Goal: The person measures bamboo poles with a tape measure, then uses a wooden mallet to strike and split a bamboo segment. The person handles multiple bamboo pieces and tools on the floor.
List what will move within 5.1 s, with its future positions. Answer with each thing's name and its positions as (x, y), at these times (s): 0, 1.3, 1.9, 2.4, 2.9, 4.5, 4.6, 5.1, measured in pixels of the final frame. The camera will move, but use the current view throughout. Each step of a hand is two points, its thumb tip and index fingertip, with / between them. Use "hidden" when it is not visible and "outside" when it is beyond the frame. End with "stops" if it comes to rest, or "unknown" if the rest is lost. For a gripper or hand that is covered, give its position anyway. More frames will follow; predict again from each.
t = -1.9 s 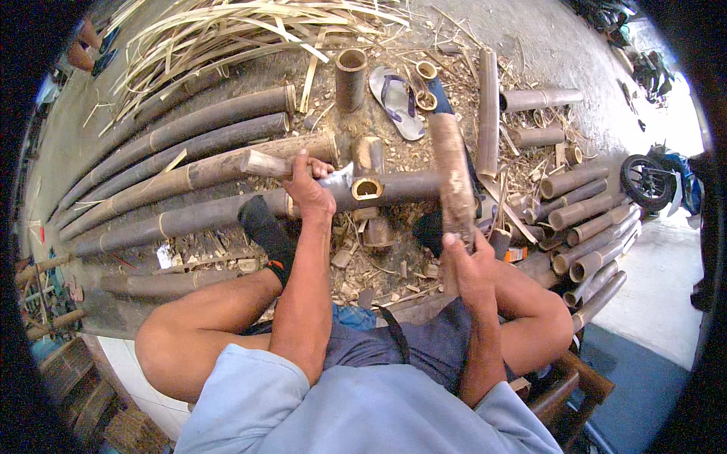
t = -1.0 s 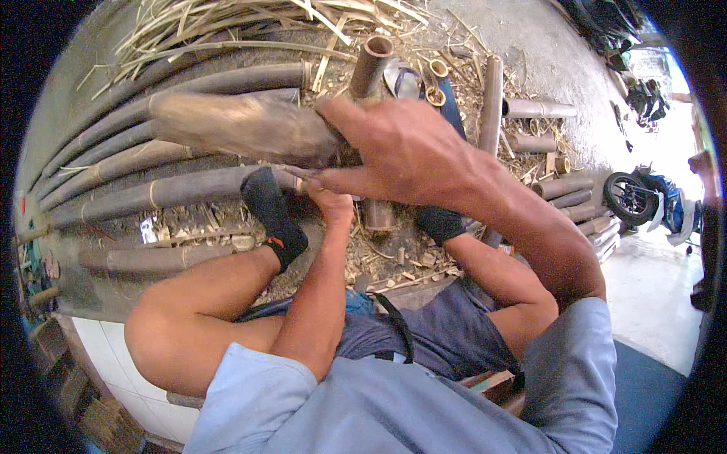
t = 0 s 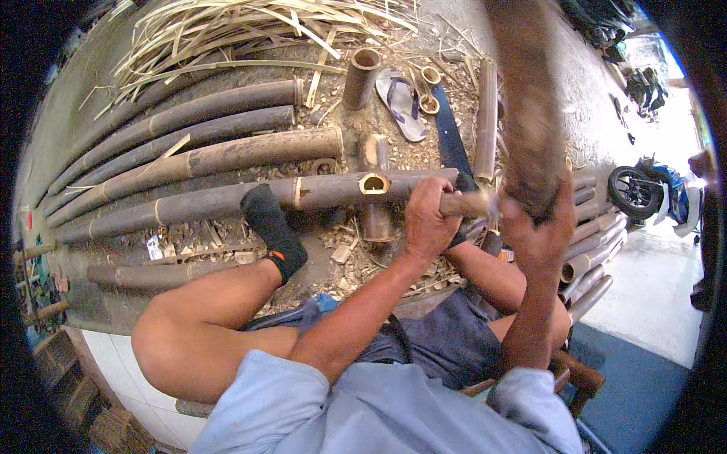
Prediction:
wooden club mallet: (532, 136) (570, 210) (484, 211) (405, 152) (237, 156) (497, 201) (469, 193) (270, 253)
wooden-handled knife: (437, 204) (428, 189) (421, 193) (318, 174) hidden (360, 141) (315, 154) (313, 181)
left hand: (456, 206)/(445, 197) (440, 198)/(431, 184) (429, 197)/(422, 182) (321, 158)/(324, 171) (326, 174)/(327, 177) (377, 148)/(362, 143) (334, 144)/(328, 142) (322, 166)/(319, 171)
right hand: (494, 198)/(530, 156) (552, 221)/(556, 217) (488, 231)/(495, 220) (412, 202)/(430, 155) (296, 206)/(268, 138) (485, 223)/(491, 218) (460, 225)/(471, 211) (317, 327)/(314, 256)

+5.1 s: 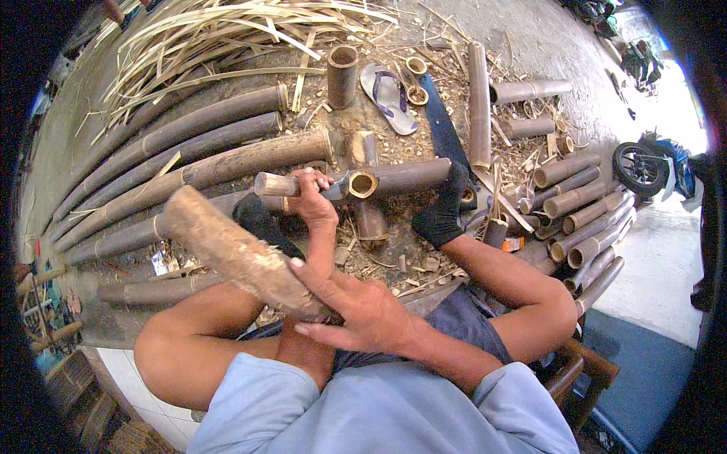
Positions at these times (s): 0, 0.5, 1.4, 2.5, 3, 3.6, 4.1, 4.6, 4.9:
wooden club mallet: (256, 263) (231, 256) (261, 217) (516, 200) (513, 204) (473, 209) (506, 180) (490, 182) (490, 182)
wooden-handled knife: (302, 186) (304, 188) (310, 188) (421, 181) (416, 182) (409, 183) (274, 113) (410, 145) (389, 97)
left hand: (309, 170)/(308, 175) (316, 172)/(315, 175) (316, 175)/(315, 180) (434, 188)/(426, 175) (431, 194)/(421, 172) (419, 193)/(416, 176) (290, 99)/(278, 105) (413, 159)/(407, 119) (345, 186)/(325, 162)
right hand: (309, 333)/(299, 264) (286, 312)/(274, 250) (278, 283)/(276, 226) (506, 245)/(506, 231) (476, 233)/(485, 219) (471, 231)/(478, 224) (498, 190)/(510, 192) (423, 126)/(393, 128) (383, 70)/(380, 86)

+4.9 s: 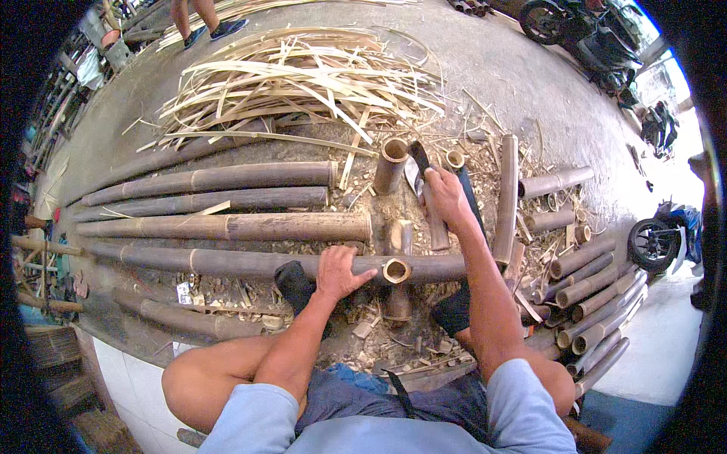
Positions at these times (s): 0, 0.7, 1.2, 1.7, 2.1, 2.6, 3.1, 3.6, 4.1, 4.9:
wooden-handled knife: (431, 195) (425, 165) (452, 238) (392, 322) (399, 322) (432, 286) (394, 322) (394, 318) (394, 323) (412, 319)
long bamboo pole with a round hole: (273, 264) (276, 269) (275, 268) (277, 269) (281, 273) (279, 272) (280, 274) (281, 272) (283, 272) (287, 271)
left hand: (379, 269)/(364, 243) (376, 267)/(360, 251) (379, 290)/(370, 250) (387, 295)/(381, 257) (406, 291)/(383, 264) (404, 282)/(383, 262) (385, 287)/(375, 261) (389, 294)/(379, 260) (380, 289)/(380, 262) (403, 286)/(376, 264)
right hand: (429, 170)/(424, 183) (410, 160)/(421, 168) (446, 221)/(440, 220) (391, 302)/(389, 311) (394, 302)/(391, 314) (417, 288)/(426, 287) (382, 297)/(383, 309) (384, 308)/(388, 316) (380, 302)/(382, 311) (399, 300)/(401, 314)

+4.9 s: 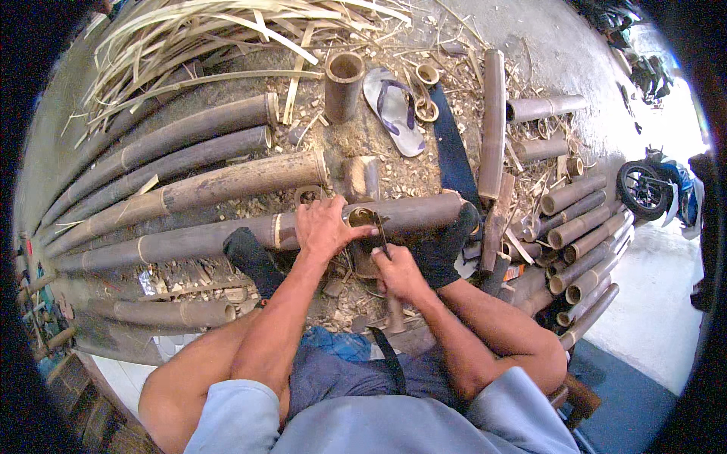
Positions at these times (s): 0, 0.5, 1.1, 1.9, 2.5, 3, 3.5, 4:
wooden-handled knife: (389, 270) (415, 226) (375, 270) (370, 268) (421, 225) (418, 225) (412, 197) (377, 151)
left hand: (374, 234)/(339, 209) (366, 223)/(340, 209) (351, 247)/(327, 207) (347, 225)/(337, 197) (324, 170)/(308, 166) (363, 102)/(331, 72) (376, 113)/(342, 89) (354, 134)/(377, 161)
right hand: (371, 250)/(376, 264) (393, 230)/(406, 227) (356, 262)/(363, 268) (357, 247)/(355, 252) (427, 236)/(420, 202) (422, 232)/(422, 201) (426, 204)/(416, 186) (354, 117)/(354, 120)

